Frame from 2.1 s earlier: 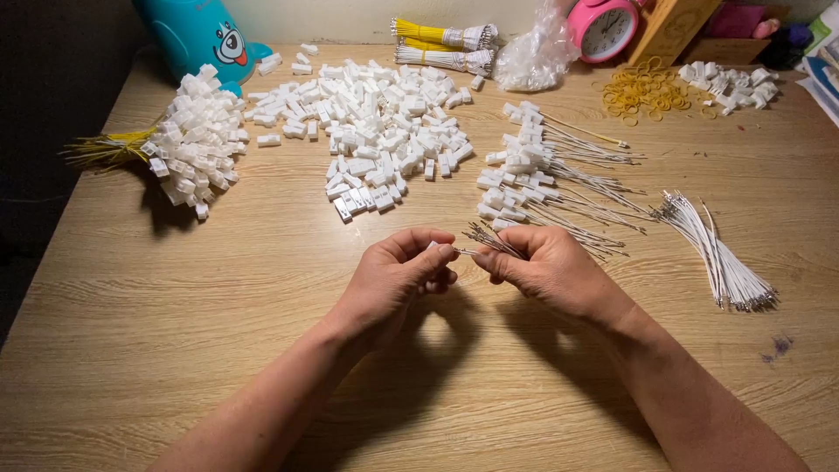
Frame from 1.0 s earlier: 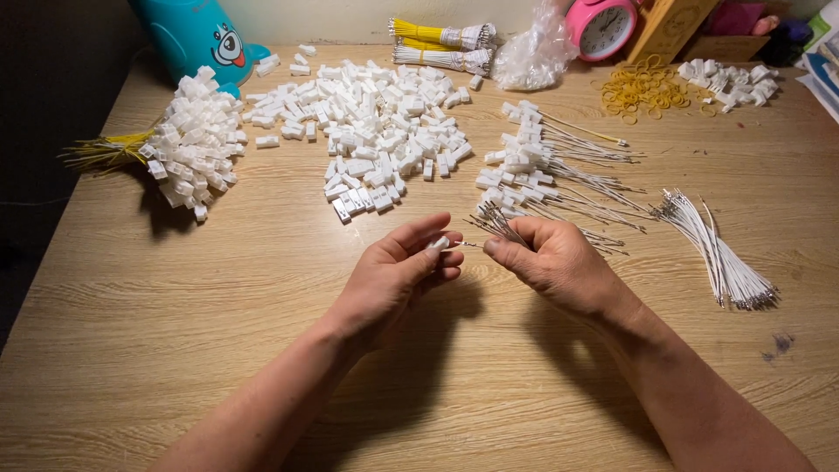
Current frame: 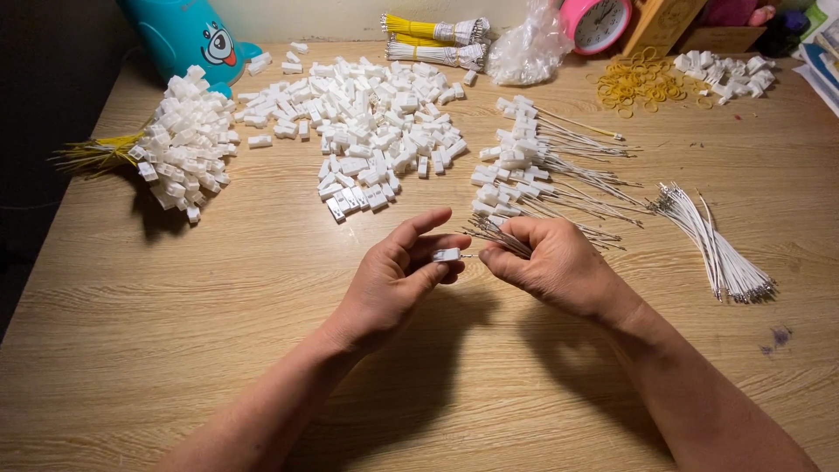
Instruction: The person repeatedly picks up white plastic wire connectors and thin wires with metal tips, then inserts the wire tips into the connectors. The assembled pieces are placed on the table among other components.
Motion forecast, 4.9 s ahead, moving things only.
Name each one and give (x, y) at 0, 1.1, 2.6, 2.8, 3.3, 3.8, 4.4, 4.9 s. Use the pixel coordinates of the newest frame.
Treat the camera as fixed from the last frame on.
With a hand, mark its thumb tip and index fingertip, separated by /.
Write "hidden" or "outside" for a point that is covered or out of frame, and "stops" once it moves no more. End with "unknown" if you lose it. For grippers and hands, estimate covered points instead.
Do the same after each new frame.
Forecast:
small bunch of thin metal-tipped wires: (502, 239) (490, 248) (489, 228) (486, 229) (479, 230) (485, 241) (501, 228) (502, 234)
white plastic connector: (336, 210) (336, 210) (336, 210) (333, 204) hidden hidden (433, 242) (436, 243)
left hand: (451, 266)/(449, 209) (451, 269)/(430, 191) (349, 219)/(324, 181) (349, 217)/(338, 203) (371, 219)/(392, 186) (442, 243)/(444, 236) (436, 247)/(433, 213) (440, 252)/(434, 212)
right hand: (489, 259)/(492, 263) (477, 267)/(478, 266) (472, 236)/(474, 247) (471, 233)/(477, 259) (472, 234)/(481, 263) (464, 252)/(468, 263) (483, 245)/(484, 251) (486, 249)/(488, 255)

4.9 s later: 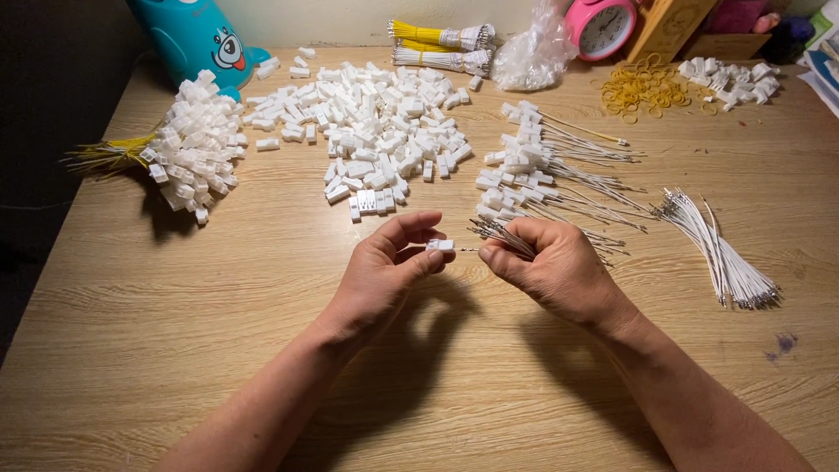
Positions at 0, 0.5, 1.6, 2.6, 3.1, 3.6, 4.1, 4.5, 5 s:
small bunch of thin metal-tipped wires: (506, 237) (502, 240) (502, 239) (483, 242) (482, 248) (486, 245) (503, 237) stops
white plastic connector: (440, 245) (445, 249) (470, 249) hidden hidden hidden (474, 247) stops
white plastic connector: (354, 208) (354, 208) hidden (431, 238) (432, 239) stops
left hand: (444, 254)/(438, 214) (449, 258)/(442, 220) (393, 223)/(389, 195) (444, 241)/(444, 228) (451, 247)/(457, 245) (450, 246)/(453, 245) (437, 242)/(446, 223) (442, 244)/(435, 215) (429, 235)/(431, 223)
right hand: (489, 252)/(491, 257) (483, 255)/(485, 256) (498, 251)/(487, 254) (471, 250)/(490, 282) (459, 255)/(474, 280) (463, 250)/(471, 271) (480, 249)/(481, 251) stops

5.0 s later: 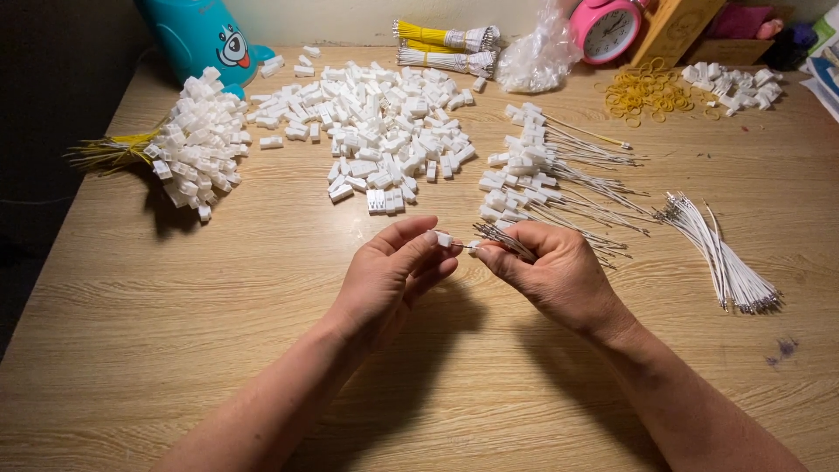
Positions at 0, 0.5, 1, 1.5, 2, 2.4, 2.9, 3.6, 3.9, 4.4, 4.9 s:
small bunch of thin metal-tipped wires: (507, 240) (507, 239) (510, 239) (507, 195) (504, 210) (516, 216) (537, 183) (485, 228) (486, 218) (499, 214) (500, 216)
white plastic connector: (442, 239) (445, 241) (456, 246) (463, 201) (467, 217) (479, 226) (478, 240) stops
white plastic connector: (372, 199) (372, 199) (372, 199) (372, 199) (372, 199) hidden hidden (374, 213) (389, 210) (420, 203) hidden
white plastic connector: (380, 199) (380, 199) (380, 199) (380, 199) (380, 199) hidden hidden (385, 220) hidden hidden hidden
left hand: (433, 235)/(435, 223) (437, 237)/(435, 228) (448, 243)/(443, 232) (456, 199)/(452, 188) (461, 215)/(456, 203) (390, 195)/(398, 173) (387, 219)/(386, 200) (393, 243)/(366, 192) (390, 232)/(376, 210) (428, 214)/(427, 203) (454, 203)/(456, 214)
right hand: (484, 252)/(486, 253) (491, 253)/(489, 252) (487, 253)/(490, 252) (480, 207)/(484, 208) (485, 225)/(486, 227) (504, 229)/(502, 237) (519, 184)/(514, 197) (463, 229)/(474, 257) (470, 225)/(472, 242) (478, 213)/(478, 222) (469, 223)/(473, 229)

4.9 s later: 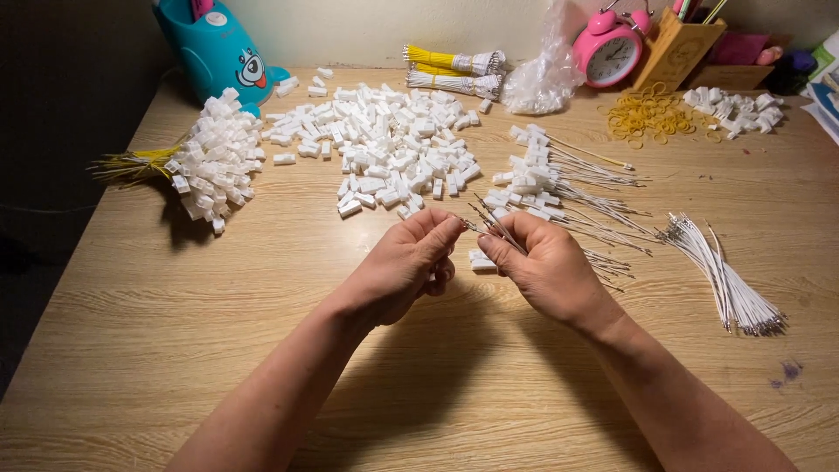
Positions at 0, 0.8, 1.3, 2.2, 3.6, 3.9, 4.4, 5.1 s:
small bunch of thin metal-tipped wires: (503, 233) (514, 224) (512, 225) (517, 232) (505, 244) (522, 226) (515, 234) (513, 227)
white plastic connector: hidden hidden (449, 239) (463, 248) (474, 256) (489, 239) (480, 243) (480, 243)
left hand: (458, 219)/(461, 230) (461, 225)/(466, 228) (447, 243)/(468, 215) (463, 249)/(470, 219) (475, 258)/(469, 235) (467, 241)/(467, 225) (475, 235)/(478, 223) (469, 233)/(470, 236)
right hand: (473, 239)/(477, 245) (482, 235)/(489, 240) (485, 241)/(491, 243) (496, 255)/(505, 263) (478, 256)/(490, 269) (509, 240)/(512, 255) (496, 247)/(501, 266) (490, 231)/(491, 255)

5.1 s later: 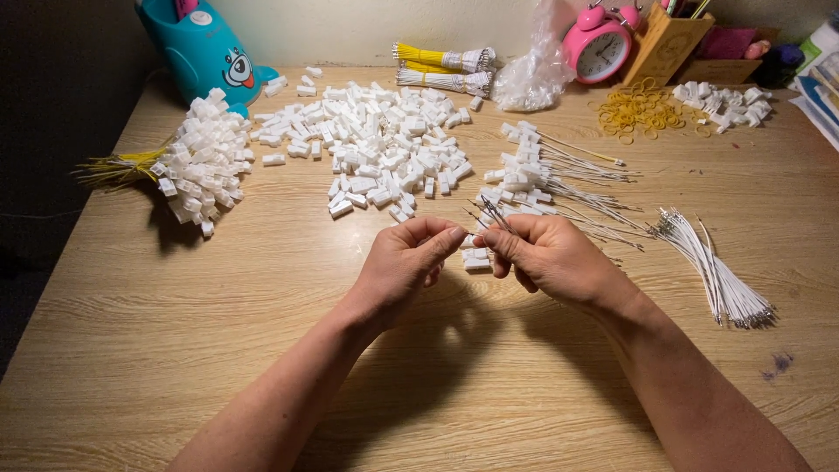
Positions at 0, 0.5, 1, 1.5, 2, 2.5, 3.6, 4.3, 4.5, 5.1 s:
white plastic connector: hidden hidden (454, 244) (460, 241) (462, 239) (465, 240) (469, 246) stops
left hand: (460, 231)/(461, 234) (442, 246)/(463, 214) (462, 255)/(456, 207) (460, 246)/(454, 208) (457, 238)/(457, 208) (459, 240)/(459, 210) (392, 203)/(394, 181) (405, 242)/(402, 219) (404, 242)/(410, 231) (457, 226)/(460, 210)
right hand: (481, 229)/(482, 253) (491, 228)/(491, 233) (493, 248)/(494, 253) (495, 244)/(495, 247) (496, 245)/(496, 249) (490, 247)/(492, 250) (491, 251)/(495, 261) (501, 238)/(499, 248) (509, 228)/(511, 242) (487, 232)/(498, 260)

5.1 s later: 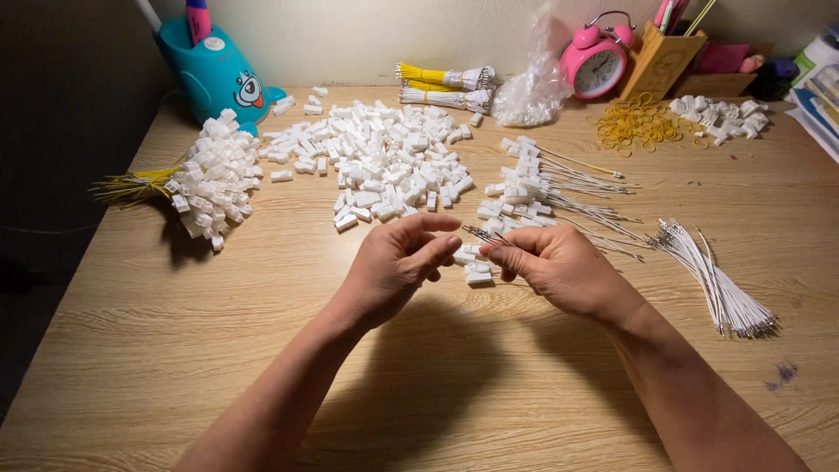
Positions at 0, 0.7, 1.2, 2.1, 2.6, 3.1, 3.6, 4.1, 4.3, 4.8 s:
small bunch of thin metal-tipped wires: (492, 237) (515, 233) (545, 226) (652, 171) (508, 242) (509, 244) (507, 248) (505, 250) (502, 254) (493, 255)
white plastic connector: (478, 278) (478, 278) (478, 278) (492, 305) stops
white plastic connector: hidden hidden (463, 248) (451, 251) (444, 253) (448, 258) (450, 262) (457, 265) stops
left hand: (458, 240)/(461, 224) (474, 248)/(475, 242) (463, 244)/(471, 230) (495, 277)/(502, 268) (438, 266)/(450, 238) (440, 265)/(449, 244) (441, 266)/(453, 247) (450, 268)/(452, 246) (449, 265)/(448, 243) (451, 265)/(444, 240)
right hand: (487, 246)/(498, 273) (493, 241)/(496, 249) (520, 235)/(520, 243) (624, 158)/(629, 174) (484, 260)/(487, 268) (496, 265)/(500, 277) (494, 265)/(500, 277) (488, 263)/(494, 274) (486, 266)/(488, 276) (481, 272)/(479, 276)

